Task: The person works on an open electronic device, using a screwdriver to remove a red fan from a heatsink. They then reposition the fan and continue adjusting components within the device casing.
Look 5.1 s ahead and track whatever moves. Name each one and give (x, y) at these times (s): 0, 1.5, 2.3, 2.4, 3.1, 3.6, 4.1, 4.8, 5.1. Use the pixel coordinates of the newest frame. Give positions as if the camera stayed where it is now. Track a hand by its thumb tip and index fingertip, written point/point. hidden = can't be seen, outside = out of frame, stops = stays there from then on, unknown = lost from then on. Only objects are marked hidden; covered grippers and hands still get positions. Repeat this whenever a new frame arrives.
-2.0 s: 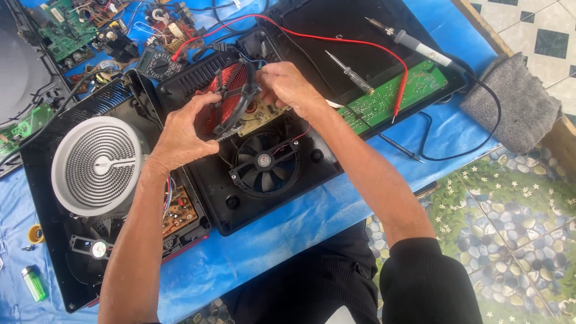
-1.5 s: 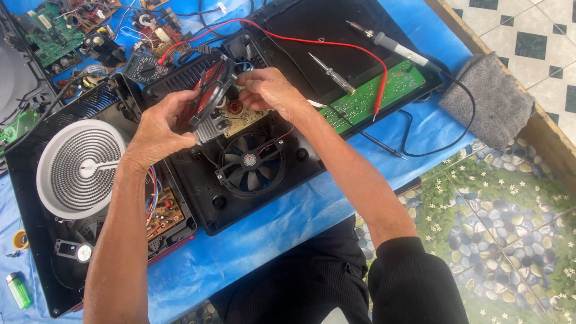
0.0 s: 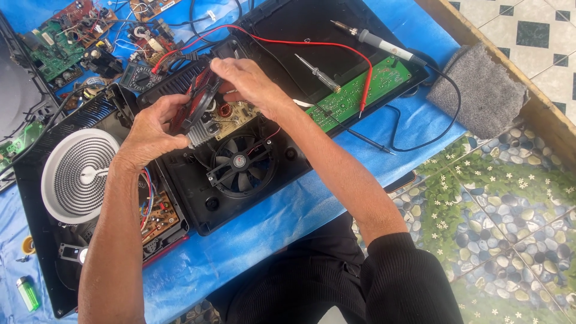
red copper induction coil in black frame: (200, 99) (207, 110) (207, 109) (208, 108) (212, 111) (213, 111) (214, 111) (211, 111) (208, 109)
left hand: (185, 142)/(192, 99) (189, 116)/(181, 101) (176, 112)/(168, 106) (179, 112)/(173, 107) (183, 112)/(181, 106) (183, 113)/(181, 106) (181, 115)/(178, 106) (180, 115)/(178, 111) (176, 115)/(175, 112)
right hand: (213, 63)/(210, 68) (244, 107)/(247, 96) (253, 107)/(253, 106) (254, 108)/(254, 105) (258, 121)/(249, 108) (262, 122)/(251, 112) (262, 124)/(253, 111) (257, 121)/(249, 108) (253, 116)/(246, 104)

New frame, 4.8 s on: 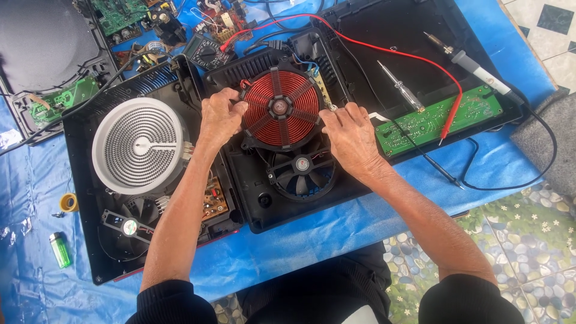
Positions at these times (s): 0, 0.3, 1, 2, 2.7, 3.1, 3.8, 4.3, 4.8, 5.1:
left hand: (245, 105)/(243, 100) (242, 105)/(240, 101) (246, 115)/(240, 109) (240, 108)/(234, 105) (245, 118)/(239, 115) (247, 118)/(238, 111) (245, 118)/(237, 98) (250, 118)/(239, 97) (246, 117)/(243, 94) (245, 115)/(243, 94)
right hand: (324, 128)/(323, 114) (324, 122)/(323, 110) (330, 108)/(325, 98) (323, 108)/(318, 99) (321, 120)/(321, 111) (317, 115)/(322, 109) (316, 115)/(322, 109) (314, 126)/(310, 99) (316, 134)/(312, 112) (317, 132)/(314, 113)

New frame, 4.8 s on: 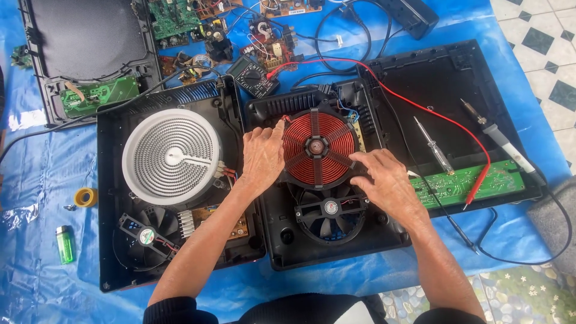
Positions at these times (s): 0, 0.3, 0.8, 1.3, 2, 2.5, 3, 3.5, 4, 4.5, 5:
red copper induction coil in black frame: (317, 147) (317, 147) (317, 147) (317, 147) (317, 147) (317, 147) (317, 147) (317, 147) (317, 147) (318, 145) (320, 130)
left hand: (280, 145)/(281, 123) (280, 142)/(281, 123) (283, 188)/(272, 173) (284, 183)/(274, 173) (283, 191)/(273, 177) (292, 191)/(286, 148) (290, 187)/(286, 150) (290, 185)/(287, 151) (293, 187)/(285, 152) (328, 197)/(316, 151) (309, 166)/(309, 130)
right hand: (350, 178)/(350, 157) (349, 175)/(351, 157) (354, 175)/(352, 158) (359, 174)/(356, 159) (358, 169)/(358, 160) (338, 146)/(343, 123) (344, 141)/(338, 123) (347, 141)/(342, 126) (347, 143)/(343, 127) (353, 135)/(351, 120) (362, 119)/(355, 104)

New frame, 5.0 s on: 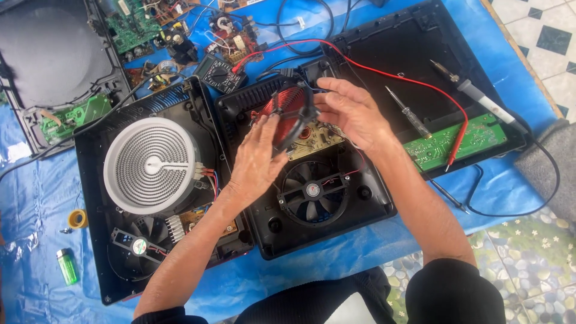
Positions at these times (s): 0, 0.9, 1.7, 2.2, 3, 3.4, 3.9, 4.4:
red copper induction coil in black frame: (286, 114) (282, 112) (280, 113) (282, 115) (305, 110) (308, 127) (304, 130) (304, 133)
left hand: (284, 152)/(277, 116) (276, 145)/(273, 114) (275, 146)/(276, 113) (275, 146)/(278, 116) (295, 136)/(299, 114) (315, 156)/(326, 136) (311, 163)/(294, 129) (309, 163)/(294, 131)
right hand: (325, 96)/(319, 82) (315, 132)/(304, 136) (304, 130)/(300, 127) (312, 112)/(303, 111) (342, 85)/(291, 102) (336, 106)/(320, 112) (328, 121)/(322, 114) (334, 127)/(341, 111)

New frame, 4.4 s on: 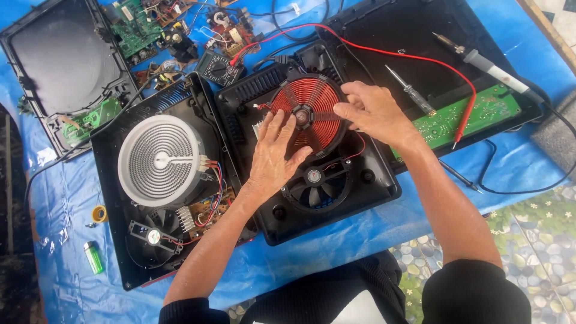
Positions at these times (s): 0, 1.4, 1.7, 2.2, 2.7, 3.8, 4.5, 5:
red copper induction coil in black frame: (302, 117) (298, 119) (296, 117) (296, 116) (300, 115) (293, 107) (289, 117) (290, 119)
left hand: (310, 148)/(293, 117) (273, 128)/(271, 114) (271, 125)/(269, 111) (269, 126)/(267, 112) (266, 118)/(264, 109) (253, 110)/(256, 102) (256, 116)/(257, 103) (256, 117)/(255, 101)
right hand: (332, 108)/(340, 93) (297, 115)/(294, 91) (294, 113)/(293, 89) (294, 113)/(292, 91) (319, 107)/(324, 78) (329, 84)/(322, 76) (324, 96)/(320, 84) (324, 99)/(323, 86)

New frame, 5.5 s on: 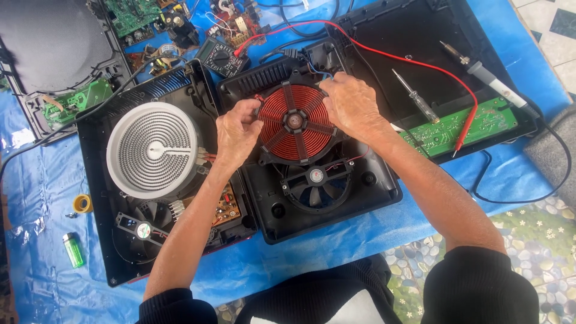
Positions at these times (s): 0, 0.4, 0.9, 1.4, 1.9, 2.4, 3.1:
left hand: (260, 123)/(259, 102) (261, 127)/(261, 108) (259, 126)/(260, 108) (253, 120)/(259, 108) (258, 106)/(258, 103) (255, 103)/(255, 100) (254, 100)/(255, 96)
right hand: (328, 101)/(323, 91) (328, 103)/(322, 94) (338, 163)/(323, 113) (336, 149)/(326, 122) (333, 147)/(328, 123) (338, 134)/(329, 118) (335, 129)/(331, 112)

